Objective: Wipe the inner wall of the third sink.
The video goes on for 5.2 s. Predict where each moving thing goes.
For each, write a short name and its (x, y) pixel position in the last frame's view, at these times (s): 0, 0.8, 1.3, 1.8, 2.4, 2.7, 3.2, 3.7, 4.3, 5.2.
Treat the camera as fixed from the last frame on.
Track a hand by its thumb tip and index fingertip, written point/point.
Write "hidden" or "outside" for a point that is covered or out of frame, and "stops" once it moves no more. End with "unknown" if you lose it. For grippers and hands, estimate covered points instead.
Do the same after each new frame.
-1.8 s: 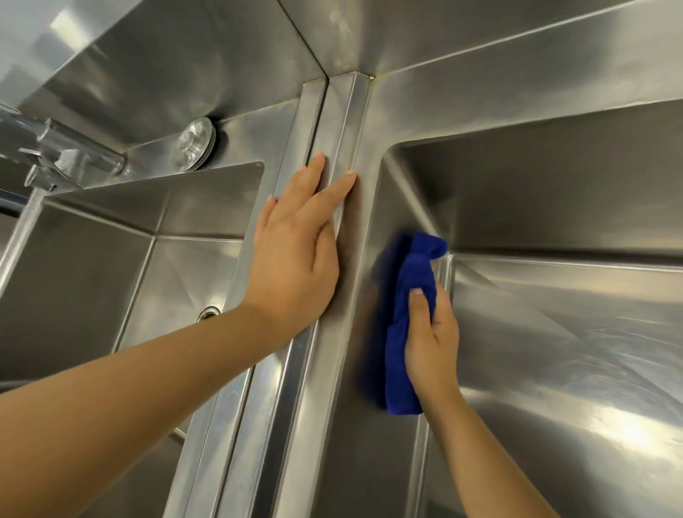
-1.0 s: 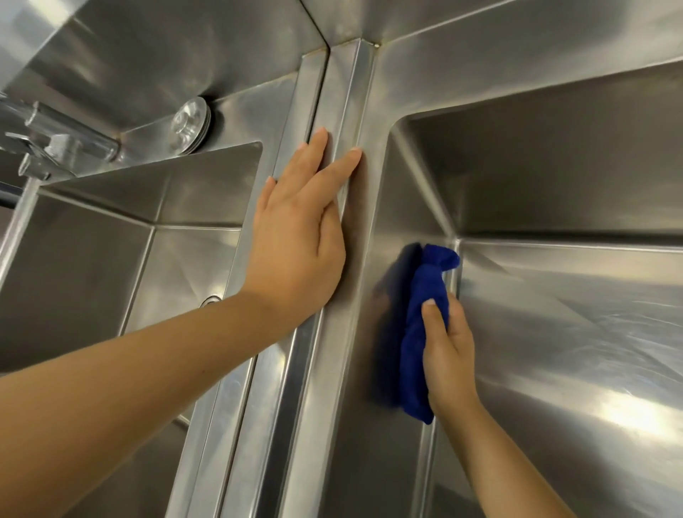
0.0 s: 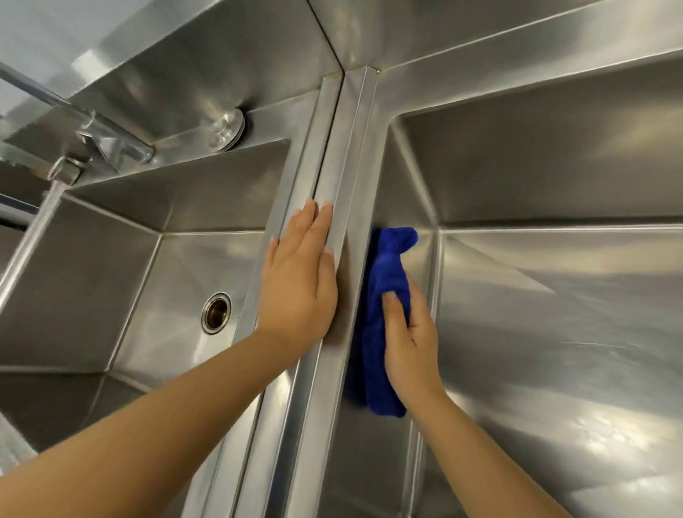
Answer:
blue cleaning cloth: (381, 315) (386, 324) (403, 338) (414, 352) (404, 345) (411, 348) (384, 336) (382, 350) (368, 398) (384, 423)
left hand: (323, 248)/(324, 201) (321, 244)/(324, 203) (321, 246)/(324, 203) (321, 246)/(325, 203) (321, 246)/(324, 204) (321, 246)/(325, 203) (322, 247)/(325, 204) (323, 245)/(325, 202) (324, 246)/(324, 204) (306, 377)/(311, 322)
right hand: (386, 288)/(388, 258) (391, 294)/(392, 268) (408, 303)/(406, 290) (424, 320)/(420, 316) (412, 314)/(408, 310) (420, 319)/(414, 311) (390, 327)/(393, 289) (390, 334)/(387, 301) (373, 365)/(368, 334) (395, 378)/(390, 363)

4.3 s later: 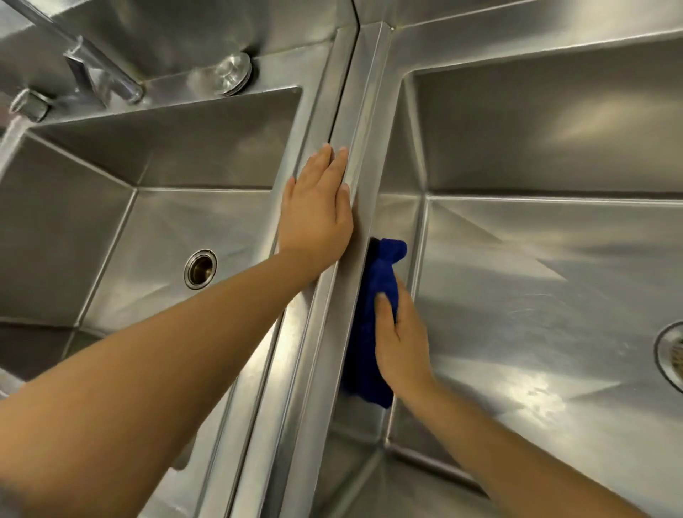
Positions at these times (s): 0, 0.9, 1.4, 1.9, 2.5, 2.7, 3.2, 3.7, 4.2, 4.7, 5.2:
blue cleaning cloth: (372, 318) (378, 349) (385, 342) (388, 340) (388, 354) (376, 369) (389, 364) (366, 405) (350, 444) (369, 418) (371, 429)
left hand: (339, 186)/(340, 148) (324, 293)/(328, 250) (323, 297)/(326, 254) (319, 296)/(325, 252) (320, 295)/(327, 252) (320, 295)/(328, 253) (322, 293)/(329, 250) (319, 297)/(324, 251) (306, 381)/(298, 328) (301, 382)/(293, 330) (300, 381)/(290, 330)
right hand: (378, 290)/(374, 266) (389, 313)/(385, 300) (396, 311)/(389, 297) (398, 309)/(398, 299) (401, 323)/(402, 315) (390, 329)/(385, 315) (399, 332)/(394, 328) (374, 347)/(368, 340) (356, 382)/(356, 354) (378, 374)/(382, 352) (380, 399)/(384, 373)

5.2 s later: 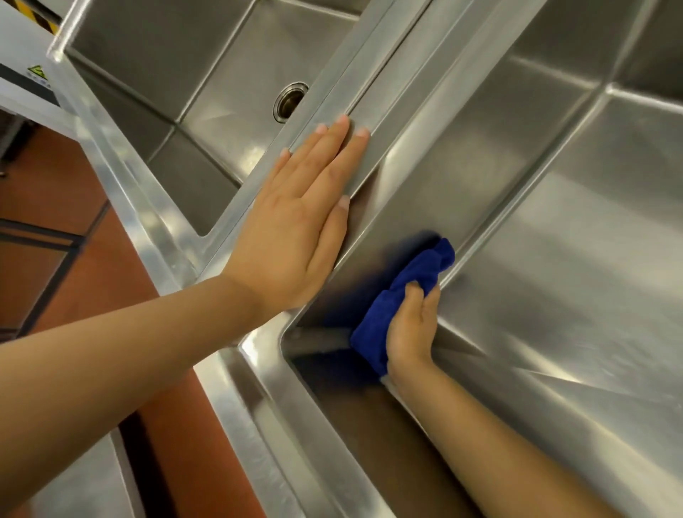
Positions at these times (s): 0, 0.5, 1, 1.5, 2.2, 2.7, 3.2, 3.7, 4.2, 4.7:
blue cleaning cloth: (390, 308) (388, 327) (372, 336) (353, 351) (350, 358) (372, 440) (426, 416) (433, 407) (432, 398) (445, 423)
left hand: (339, 192)/(353, 131) (341, 192)/(355, 130) (341, 191)/(357, 128) (340, 191)/(356, 129) (341, 192)/(358, 129) (266, 304)/(267, 236) (277, 303)/(261, 238) (274, 303)/(258, 244) stops
right hand: (414, 285)/(430, 267) (404, 291)/(399, 298) (393, 300)/(385, 311) (368, 308)/(357, 316) (355, 307)/(342, 321) (331, 388)/(324, 402) (377, 377)/(362, 364) (391, 370)/(382, 365) (393, 361)/(379, 352) (406, 390)/(391, 380)

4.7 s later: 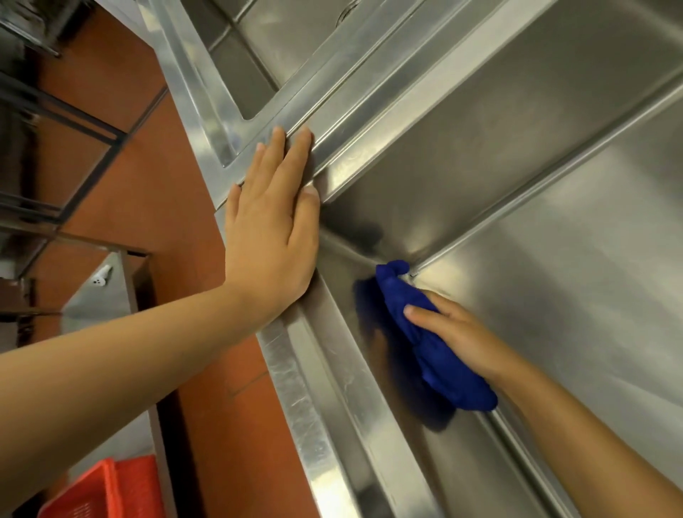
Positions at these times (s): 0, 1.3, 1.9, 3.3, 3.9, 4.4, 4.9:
blue cleaning cloth: (432, 343) (482, 473) (501, 455) outside outside outside outside
left hand: (303, 184)/(299, 125) (326, 308)/(312, 258) (339, 301)/(309, 243) (340, 302)/(310, 244) (347, 309)/(318, 257) (440, 480)/(369, 380) (426, 468)/(372, 380)
right hand: (405, 309)/(393, 296) (440, 408)/(416, 388) (462, 396)/(441, 386) (499, 501)/(469, 458) outside outside outside

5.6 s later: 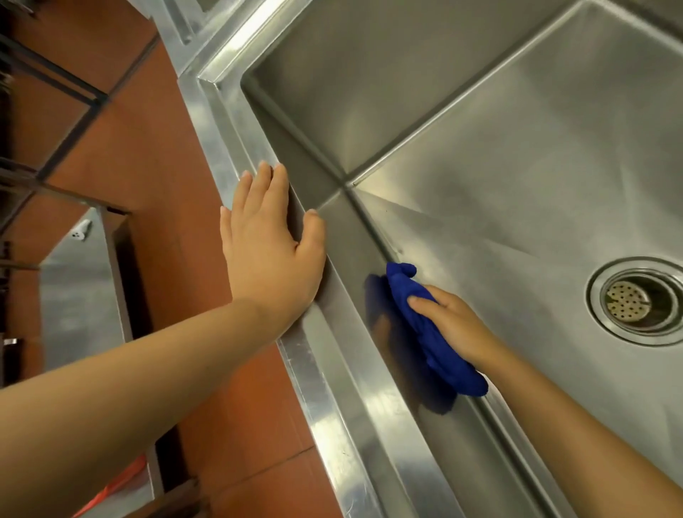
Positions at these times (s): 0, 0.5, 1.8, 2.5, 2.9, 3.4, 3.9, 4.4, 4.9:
blue cleaning cloth: (430, 333) (442, 352) (508, 515) (495, 464) (502, 440) (476, 398) (492, 428) outside hidden
left hand: (308, 206)/(278, 155) (308, 204)/(276, 154) (378, 315)/(314, 253) (382, 322)/(325, 265) (385, 335)/(326, 264) (385, 336)/(326, 258) (385, 336)/(324, 259) (448, 358)/(448, 291) outside
right hand: (409, 298)/(396, 291) (420, 317)/(405, 308) (456, 445)/(434, 450) (455, 405)/(432, 389) (464, 388)/(452, 378) (443, 349)/(433, 337) (460, 379)/(447, 369) outside unknown

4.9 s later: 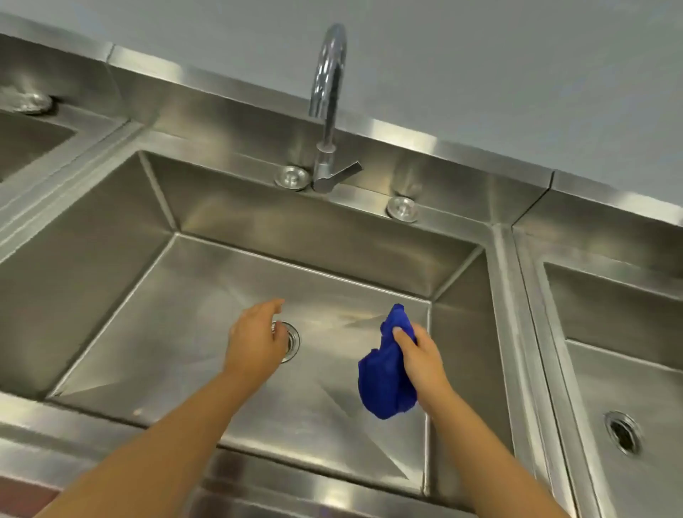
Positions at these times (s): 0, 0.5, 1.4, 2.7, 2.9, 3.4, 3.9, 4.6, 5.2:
blue cleaning cloth: (387, 368) (409, 388) (443, 481) (472, 513) (450, 505) (442, 501) (429, 501) (436, 506) (388, 480)
left hand: (278, 323)/(279, 309) (361, 333)/(374, 314) (434, 456)/(457, 453) (494, 516)/(467, 503) (470, 502)/(450, 494) (459, 502)/(445, 493) (445, 501)/(432, 492) (451, 503)/(441, 497) (401, 481)/(385, 470)
right hand: (396, 330)/(389, 330) (429, 356)/(450, 350) (508, 460)/(506, 461) (475, 406)/(475, 409) (476, 406)/(474, 411) (482, 408)/(482, 420) (483, 409)/(486, 421) (481, 409)/(485, 423) (446, 446)/(448, 462)

